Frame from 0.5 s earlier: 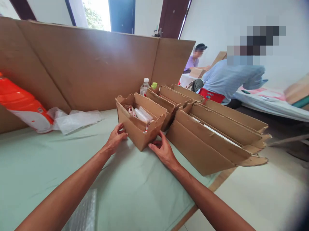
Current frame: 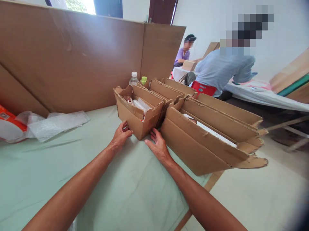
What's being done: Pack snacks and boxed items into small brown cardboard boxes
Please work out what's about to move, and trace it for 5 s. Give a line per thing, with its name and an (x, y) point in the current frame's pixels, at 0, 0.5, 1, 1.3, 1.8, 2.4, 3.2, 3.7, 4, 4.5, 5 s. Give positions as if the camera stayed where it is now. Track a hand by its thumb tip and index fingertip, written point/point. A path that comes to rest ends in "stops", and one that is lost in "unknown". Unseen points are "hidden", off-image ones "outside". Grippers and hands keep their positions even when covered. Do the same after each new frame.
clear bubble wrap sheet: (63, 230) (63, 230) (63, 230) (50, 202) (61, 139) (64, 137) stops
left hand: (134, 131)/(130, 119) (104, 169)/(109, 158) (9, 189)/(20, 177) (10, 187)/(21, 176) (11, 185)/(20, 175) outside/(2, 176) unknown
right hand: (145, 138)/(150, 126) (144, 145)/(142, 142) (93, 192)/(92, 176) (47, 183)/(46, 181) (59, 143)/(58, 138) (51, 151)/(53, 145) (53, 151)/(53, 146) (50, 153)/(47, 148) (27, 182)/(30, 180) (20, 167)/(23, 170) (83, 137)/(83, 136)

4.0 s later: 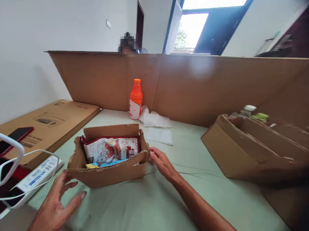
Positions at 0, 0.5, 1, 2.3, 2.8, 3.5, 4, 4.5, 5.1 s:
small brown cardboard box with white snack bag: (111, 157) (122, 133) (124, 134) (110, 132) (116, 132) stops
clear bubble wrap sheet: (159, 135) (159, 135) (159, 135) (159, 135) (159, 135) (159, 135) (172, 135) (221, 144) (171, 162)
long clear bubble wrap sheet: (157, 121) (157, 121) (157, 121) (157, 121) (156, 123) (159, 170) (159, 173) (158, 173) (136, 211)
left hand: (82, 188)/(74, 167) (114, 150)/(107, 143) (112, 151)/(109, 148) (105, 149)/(101, 145) (108, 148)/(102, 143) (145, 177)/(153, 171) (152, 180)/(157, 174) (149, 172)/(152, 162) (128, 212)/(126, 194)
right hand: (148, 151)/(144, 150) (152, 142)/(144, 142) (168, 142)/(167, 140) (155, 135)/(152, 128) (166, 130)/(160, 126) (183, 158)/(175, 151) (186, 135)/(183, 134) (245, 140)/(245, 139) (177, 143)/(178, 145)

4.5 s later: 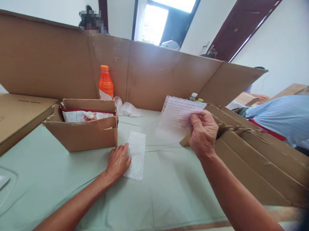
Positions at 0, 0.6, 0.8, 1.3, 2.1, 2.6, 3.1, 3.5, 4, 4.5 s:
clear bubble wrap sheet: (178, 119) (146, 143) (138, 141) (136, 130) (136, 130) (136, 130) (137, 137) (136, 138) (136, 153) (135, 152)
long clear bubble wrap sheet: (135, 155) (119, 194) (116, 198) (121, 209) (141, 157) (144, 150) (143, 144) (141, 146) (140, 158) (137, 154)
left hand: (127, 156)/(129, 148) (110, 196)/(107, 182) (107, 203)/(104, 191) (112, 213)/(115, 199) (136, 174)/(135, 165) (142, 167)/(141, 162) (135, 144)/(134, 142) (134, 160)/(136, 150) (133, 168)/(135, 154) (133, 162)/(132, 148)
right hand: (191, 114)/(191, 113) (149, 126)/(150, 128) (144, 124)/(144, 123) (136, 176)/(133, 165) (144, 143)/(142, 134) (144, 147)/(139, 146) (151, 145)/(145, 145) (146, 156)/(142, 158) (147, 166)/(141, 164) (145, 165)/(137, 161)

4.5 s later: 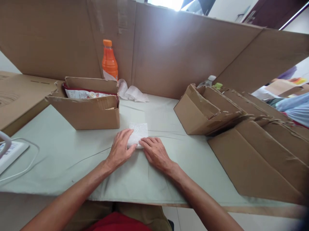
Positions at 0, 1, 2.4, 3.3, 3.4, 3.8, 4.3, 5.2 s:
small brown cardboard box with white snack bag: (88, 104) (88, 104) (96, 102) (94, 102) (94, 102) (95, 103) (132, 115) (145, 134)
clear bubble wrap sheet: (138, 135) (135, 145) (158, 106) (104, 110) (104, 110) (219, 143) stops
long clear bubble wrap sheet: (138, 136) (135, 145) (161, 107) (105, 110) (105, 110) (219, 143) stops
left hand: (134, 143)/(134, 130) (126, 146)/(121, 135) (71, 107)/(67, 86) (74, 122)/(74, 113) (73, 122)/(64, 110) (74, 118)/(56, 108) (110, 131)/(107, 120) (126, 139)/(119, 133)
right hand: (146, 147)/(138, 143) (143, 152)/(138, 146) (134, 107)/(136, 101) (95, 103)/(94, 102) (95, 104)/(94, 104) (124, 102)/(125, 97) (148, 132)/(149, 129) (160, 169)/(184, 139)

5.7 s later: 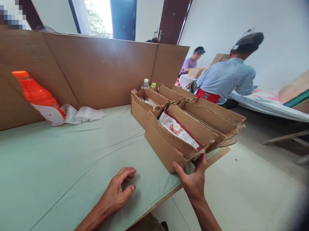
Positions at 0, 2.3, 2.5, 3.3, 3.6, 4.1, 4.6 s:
folded bubble wrap piece: hidden hidden (186, 105) (145, 151) (127, 172) (136, 166) (117, 180)
folded bubble wrap piece: hidden hidden hidden hidden hidden (193, 93) (132, 166)
left hand: (134, 186)/(137, 173) (144, 187)/(148, 180) (143, 179)/(146, 170) unknown
right hand: (174, 161)/(201, 149) (174, 115)/(178, 117) (190, 98)/(189, 104) (198, 109)/(194, 106) (196, 109)/(193, 109) (213, 84)/(209, 86) (164, 122)/(167, 124)

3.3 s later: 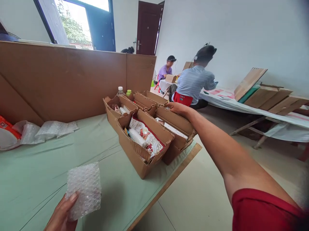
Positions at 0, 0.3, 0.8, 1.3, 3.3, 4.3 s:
clear bubble wrap sheet: (137, 137) (137, 137) (137, 137) (135, 133) (72, 120) (72, 120)
long clear bubble wrap sheet: (137, 137) (137, 137) (137, 137) (135, 133) (72, 120) (72, 120)
folded bubble wrap piece: (113, 163) (90, 193) (89, 189) (57, 217) (19, 151) (19, 151)
folded bubble wrap piece: hidden hidden (156, 98) (100, 185) (56, 131) (56, 131)
right hand: (168, 112)/(164, 109) (167, 112)/(165, 112) (162, 92)/(160, 94) (131, 130)/(133, 132) (117, 108)/(119, 104) (139, 108)/(141, 108)

